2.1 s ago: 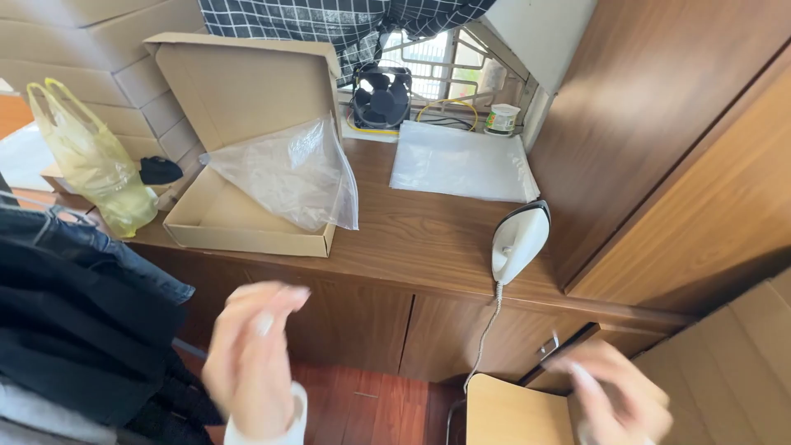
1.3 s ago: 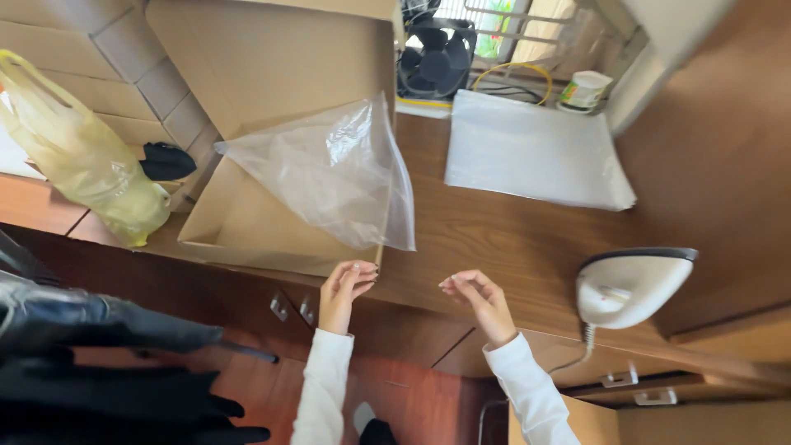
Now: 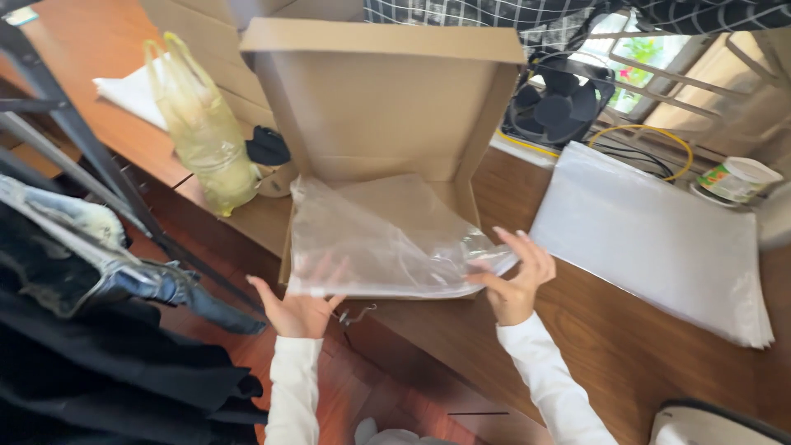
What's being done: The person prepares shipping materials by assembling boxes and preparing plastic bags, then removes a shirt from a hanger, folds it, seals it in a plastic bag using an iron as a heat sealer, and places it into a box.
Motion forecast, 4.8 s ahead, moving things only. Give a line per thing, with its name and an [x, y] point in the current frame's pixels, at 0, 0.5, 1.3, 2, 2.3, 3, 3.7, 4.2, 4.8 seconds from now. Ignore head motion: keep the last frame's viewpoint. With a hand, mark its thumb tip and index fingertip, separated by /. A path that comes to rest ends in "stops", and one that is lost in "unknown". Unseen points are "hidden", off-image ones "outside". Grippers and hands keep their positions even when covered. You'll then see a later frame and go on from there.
brown cardboard mailer box: [381, 167] [381, 167] [381, 167] [381, 167] [407, 234] [400, 216] [366, 196] [330, 209] [330, 209]
clear plastic bag: [389, 241] [398, 304] [425, 325] [407, 342] [443, 331] [613, 306] [637, 260] [624, 258] [628, 245]
left hand: [253, 274]/[306, 257] [342, 313]/[342, 309] [396, 375]/[397, 395] [345, 374]/[355, 362] [322, 317]/[353, 306] [362, 259]/[362, 266] [430, 273]/[431, 275] [500, 246]/[474, 233] [516, 201]/[511, 205]
right hand: [464, 274]/[469, 274] [487, 273]/[531, 264] [399, 374]/[412, 402] [449, 337]/[443, 331] [481, 313]/[482, 298] outside [787, 275]/outside [752, 301]/[775, 267] [771, 291]/[784, 288]

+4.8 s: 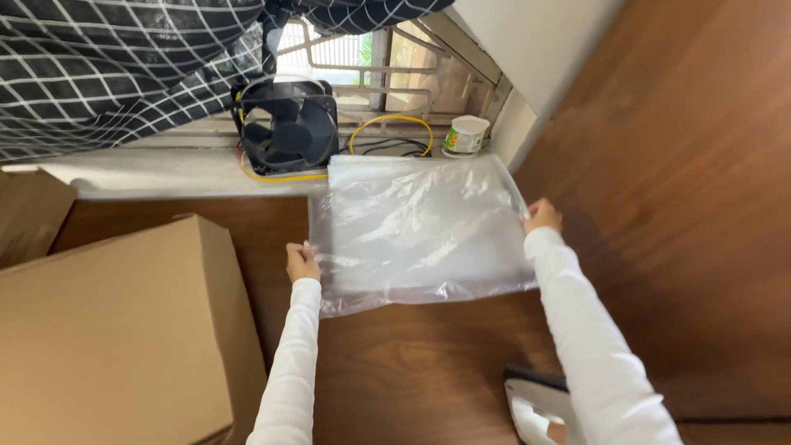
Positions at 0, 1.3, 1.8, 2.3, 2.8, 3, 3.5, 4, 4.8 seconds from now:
clear plastic bag: [423, 235] [412, 217] [411, 218] [421, 219] stops
left hand: [308, 246]/[307, 252] [337, 175]/[332, 181] [334, 174]/[324, 170] [379, 176]/[370, 159] [390, 204]/[379, 193] [389, 228]/[379, 218] [344, 236]/[329, 218] [356, 248]/[342, 232] [457, 234]/[453, 216]
right hand: [524, 219]/[530, 212] [487, 185]/[505, 179] [487, 180]/[485, 170] [434, 177]/[442, 161] [415, 196]/[424, 182] [407, 223]/[416, 212] [469, 217]/[480, 202] [409, 243]/[410, 231] [467, 233]/[473, 217]

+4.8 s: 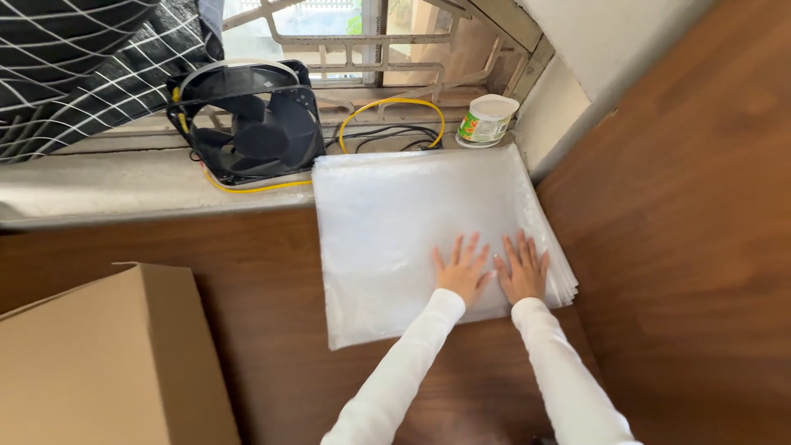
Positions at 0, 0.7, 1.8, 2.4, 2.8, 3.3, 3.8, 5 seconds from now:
stack of translucent plastic bags: [438, 241] [438, 241] [438, 241] [438, 241] [442, 246] [418, 272] [395, 298] [440, 335]
left hand: [485, 270]/[480, 244] [363, 221]/[343, 204] [422, 236]/[404, 217] [342, 275]/[315, 257] [346, 246]/[328, 250] [340, 273]/[323, 271] [300, 302]/[283, 306] [293, 395]/[275, 381]
right hand: [496, 261]/[503, 240] [498, 252]/[507, 237] [443, 238]/[439, 218] [507, 240]/[521, 217] [514, 225]/[544, 216] [513, 226]/[544, 230] [475, 273]/[494, 262] [527, 376]/[547, 372]

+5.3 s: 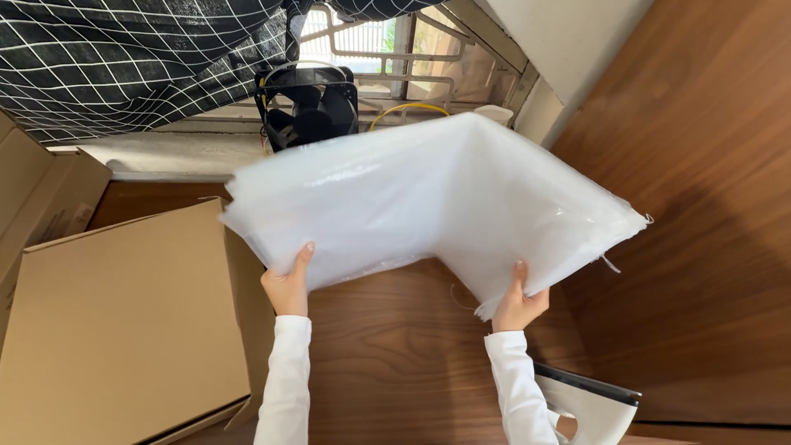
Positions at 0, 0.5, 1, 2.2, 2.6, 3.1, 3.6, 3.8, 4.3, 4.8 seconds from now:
brown cardboard mailer box: [130, 324] [130, 324] [130, 324] [130, 324] [130, 324] [130, 324] [130, 324] [130, 324] [132, 371] [160, 372]
clear plastic bag: hidden hidden hidden [442, 232] [412, 256] [408, 279] [406, 315] stops
stack of translucent plastic bags: [439, 198] [406, 201] [426, 240] [454, 239] stops
left hand: [320, 246]/[308, 245] [314, 232]/[307, 243] [347, 255]/[339, 258] [349, 258]/[342, 263] [308, 286]/[308, 291] [358, 305]/[344, 286] [323, 366]/[319, 352] [250, 401]/[240, 400] outside outside
right hand: [512, 260]/[524, 258] [517, 236]/[527, 246] [524, 251]/[537, 254] [424, 282]/[424, 269] [393, 330]/[411, 286] [412, 356]/[408, 326] [371, 353]/[373, 327] [308, 361]/[316, 342] outside [287, 273]/[309, 254]

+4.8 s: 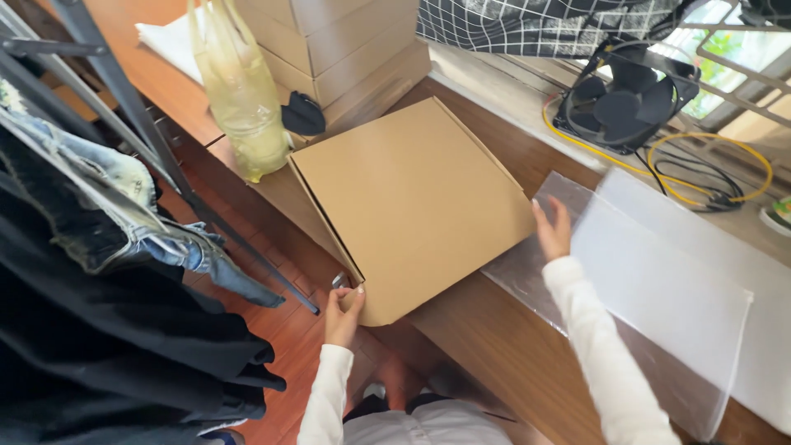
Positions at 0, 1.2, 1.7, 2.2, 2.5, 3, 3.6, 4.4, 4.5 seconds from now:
brown cardboard mailer box: [408, 208] [404, 209] [402, 198] [410, 208] [466, 202] outside hidden hidden hidden
left hand: [362, 290]/[351, 292] [353, 278]/[346, 295] [340, 254]/[329, 270] [328, 267]/[332, 267] [342, 260]/[348, 251] [435, 382]/[456, 358] outside unknown
right hand: [535, 201]/[552, 201] [505, 215]/[516, 204] [480, 248]/[501, 205] [532, 247]/[539, 239] [593, 357]/[585, 339] outside unknown

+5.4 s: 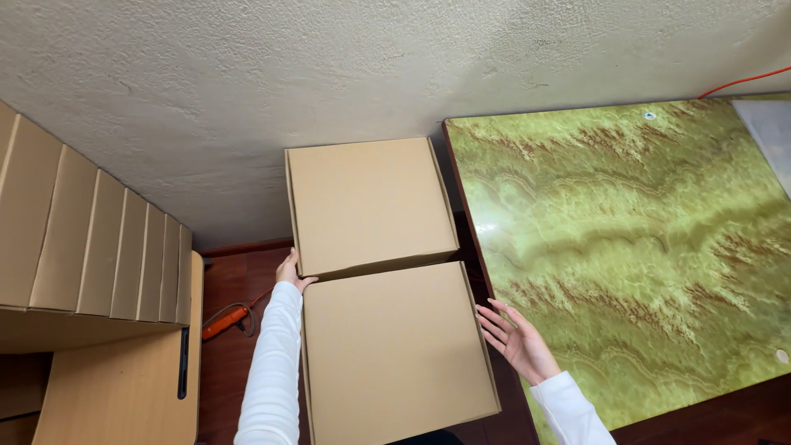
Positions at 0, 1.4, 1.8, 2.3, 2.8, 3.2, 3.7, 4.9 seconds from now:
right hand: [509, 309]/[492, 301] outside outside outside outside unknown

